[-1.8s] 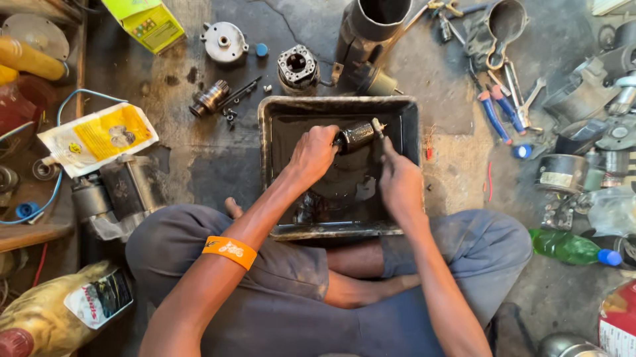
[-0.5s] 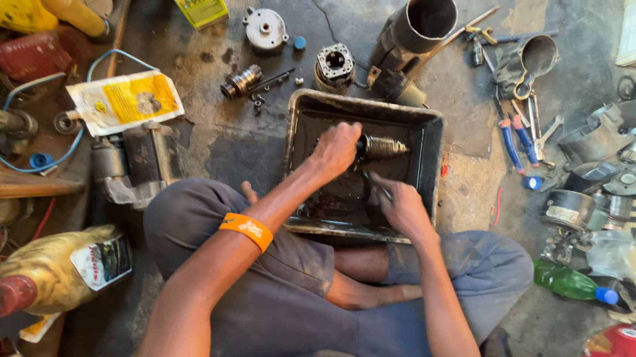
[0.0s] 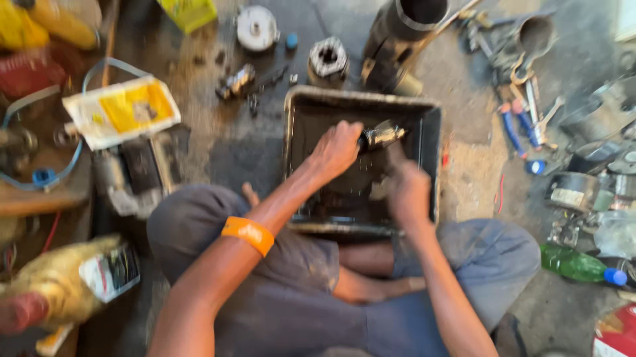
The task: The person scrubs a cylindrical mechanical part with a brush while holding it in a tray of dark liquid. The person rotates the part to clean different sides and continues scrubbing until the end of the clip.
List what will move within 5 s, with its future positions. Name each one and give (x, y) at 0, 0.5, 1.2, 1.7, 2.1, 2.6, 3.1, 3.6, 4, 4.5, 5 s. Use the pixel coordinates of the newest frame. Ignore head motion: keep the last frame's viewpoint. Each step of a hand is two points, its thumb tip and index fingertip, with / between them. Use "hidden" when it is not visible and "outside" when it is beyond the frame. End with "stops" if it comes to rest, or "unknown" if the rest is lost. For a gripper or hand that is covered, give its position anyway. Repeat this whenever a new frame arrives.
metal motor armature with shaft: (369, 140) (369, 145) (373, 144) (371, 151) (371, 146) (370, 155) (366, 158) (365, 155) (361, 163) (366, 153) (363, 146)
small scrubbing toothbrush: (393, 147) (386, 155) (404, 144) (386, 161) (395, 156) (391, 161) (380, 167) (388, 164) (377, 172) (385, 165) (387, 182)
left hand: (354, 146)/(353, 139) (360, 148)/(353, 148) (360, 154)/(355, 147) (356, 149)/(362, 138) (351, 153)/(357, 131) (357, 157)/(352, 146) (352, 153)/(352, 147) (348, 152)/(355, 146) (350, 153)/(356, 148) (350, 149)/(352, 150) (368, 163)/(367, 125)
right hand: (391, 173)/(389, 147) (393, 179)/(392, 151) (403, 181)/(398, 155) (404, 178)/(399, 163) (398, 181)/(394, 155) (397, 180)/(393, 155) (397, 184)/(392, 161) (398, 184)/(396, 163) (387, 184)/(385, 165) (393, 184)/(390, 162) (394, 198)/(392, 183)

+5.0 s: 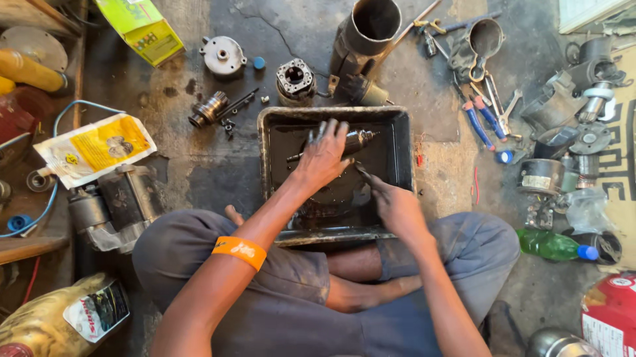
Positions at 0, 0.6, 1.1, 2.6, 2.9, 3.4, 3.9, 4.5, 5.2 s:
small scrubbing toothbrush: (368, 178) (365, 149) (365, 150) (363, 180) (374, 141) (372, 136) (372, 147) (368, 141) (387, 150)
left hand: (348, 161)/(341, 124) (341, 154)/(348, 139) (349, 163)/(355, 146) (342, 155)/(347, 130) (338, 156)/(345, 132) (337, 151)/(349, 127) (337, 153)/(350, 130) (343, 156)/(349, 128) (336, 147)/(339, 125)
right hand: (376, 192)/(373, 178) (371, 170)/(369, 154) (373, 177)/(369, 170) (375, 195)/(371, 178) (382, 169)/(381, 149) (377, 166)/(374, 144) (376, 165)/(375, 147) (372, 166)/(372, 152) (393, 171)/(387, 149)

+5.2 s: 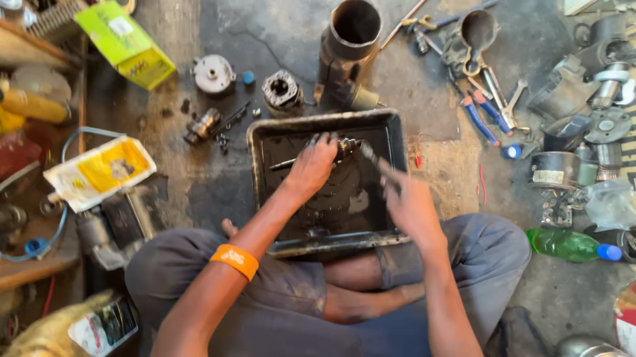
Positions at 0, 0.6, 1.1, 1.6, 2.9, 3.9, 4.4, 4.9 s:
metal motor armature with shaft: (323, 153) (329, 167) (327, 163) (327, 155) (329, 161) (319, 149) (324, 159) (319, 154)
small scrubbing toothbrush: (376, 161) (360, 162) (362, 164) (363, 191) (362, 165) (366, 176) (354, 155) (352, 150)
left hand: (329, 160)/(330, 138) (337, 173)/(336, 154) (336, 174)/(336, 148) (333, 165)/(334, 141) (333, 173)/(336, 145) (323, 152)/(326, 129) (325, 167)/(329, 159) (328, 163)/(330, 156)
right hand: (383, 183)/(376, 160) (363, 178)/(362, 158) (364, 181)/(360, 166) (372, 200)/(365, 184) (367, 179)/(362, 165) (372, 189)/(365, 169) (364, 181)/(362, 163) (360, 177)/(360, 162)

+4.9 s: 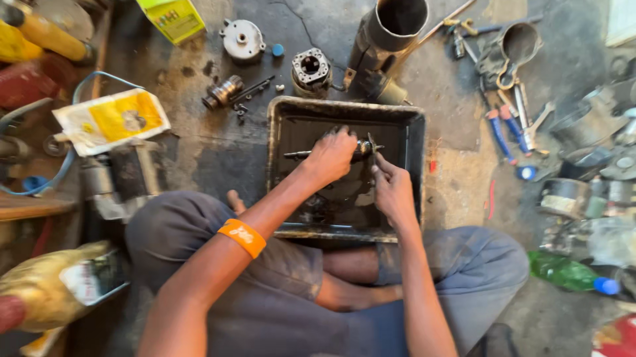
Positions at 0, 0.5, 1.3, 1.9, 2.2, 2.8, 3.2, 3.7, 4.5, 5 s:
metal motor armature with shaft: (341, 151) (348, 155) (352, 163) (341, 156) (342, 155) (347, 161) (343, 153) (345, 141) (349, 150) (343, 147)
small scrubbing toothbrush: (375, 151) (390, 158) (393, 176) (373, 183) (400, 165) (388, 168) (386, 169) (389, 148) (391, 159) (376, 171)
left hand: (348, 160)/(352, 154) (351, 165)/(354, 148) (354, 164)/(361, 148) (347, 164)/(353, 139) (346, 157)/(356, 140) (353, 163)/(357, 153) (350, 161)/(353, 147) (348, 150)/(359, 130) (355, 155)/(358, 140) (356, 145)/(359, 127)
right hand: (379, 179)/(381, 164) (393, 180)/(394, 163) (395, 183)/(397, 166) (377, 198)/(377, 182) (402, 186)/(402, 172) (393, 180)/(392, 165) (395, 181)/(394, 168) (393, 170)/(396, 155) (391, 175)/(390, 161) (385, 184)/(386, 170)

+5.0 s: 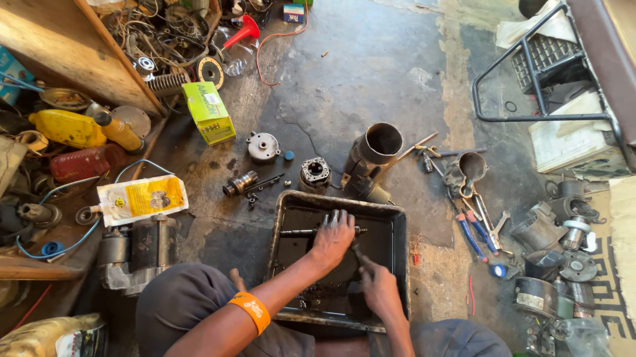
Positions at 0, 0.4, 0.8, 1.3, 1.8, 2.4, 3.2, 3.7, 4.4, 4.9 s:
metal motor armature with shaft: (332, 231) (337, 238) (332, 233) (336, 232) (333, 229) (335, 238) (332, 233) (335, 240) (340, 249) (332, 238)
small scrubbing toothbrush: (361, 256) (373, 250) (379, 241) (373, 243) (366, 257) (371, 248) (365, 256) (375, 240) (360, 247) (357, 242)
left hand: (344, 231)/(347, 215) (345, 243)/(344, 232) (344, 243)/(342, 233) (345, 240)/(345, 228) (335, 237)/(344, 218) (340, 245)/(339, 232) (336, 237)/(343, 221) (347, 246)/(338, 237) (342, 263)/(337, 227) (328, 252)/(327, 218)
right hand: (369, 269)/(370, 256) (374, 259)/(375, 246) (381, 260)/(380, 247) (375, 260)/(374, 247) (379, 276)/(374, 259) (377, 260)/(375, 251) (371, 270)/(369, 256) (377, 254)/(380, 241) (372, 263)/(368, 249) (366, 262)/(366, 249)

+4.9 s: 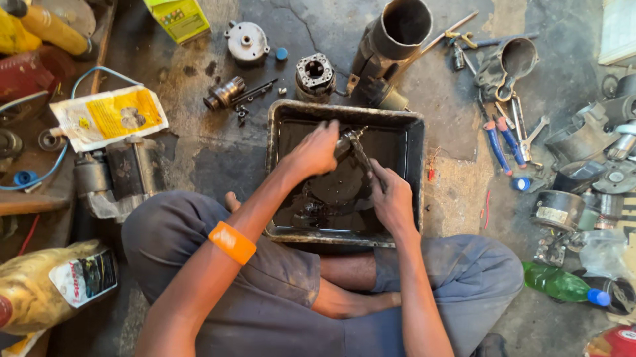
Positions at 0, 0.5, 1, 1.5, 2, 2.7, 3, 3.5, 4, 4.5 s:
metal motor armature with shaft: (335, 152) (338, 156) (342, 149) (344, 145) (348, 150) (347, 148) (350, 151) (352, 170) (331, 173) (331, 159)
small scrubbing toothbrush: (364, 157) (366, 162) (369, 152) (369, 154) (374, 153) (375, 153) (378, 185) (379, 202) (391, 181) (354, 192)
left hand: (330, 168)/(329, 129) (326, 168)/(329, 131) (336, 162)/(332, 141) (338, 163)/(331, 125) (341, 164)/(336, 138) (343, 155)/(334, 132) (336, 148)/(329, 138) (372, 171)/(370, 171) (328, 181)/(319, 168) (339, 172)/(330, 150)
right hand: (373, 179)/(373, 165) (372, 179)/(371, 161) (373, 175)/(375, 162) (369, 175)/(372, 161) (375, 175)/(376, 162) (383, 174)/(384, 156) (385, 196)/(385, 187) (384, 211)/(383, 201) (402, 203)/(396, 195) (360, 205)/(357, 190)

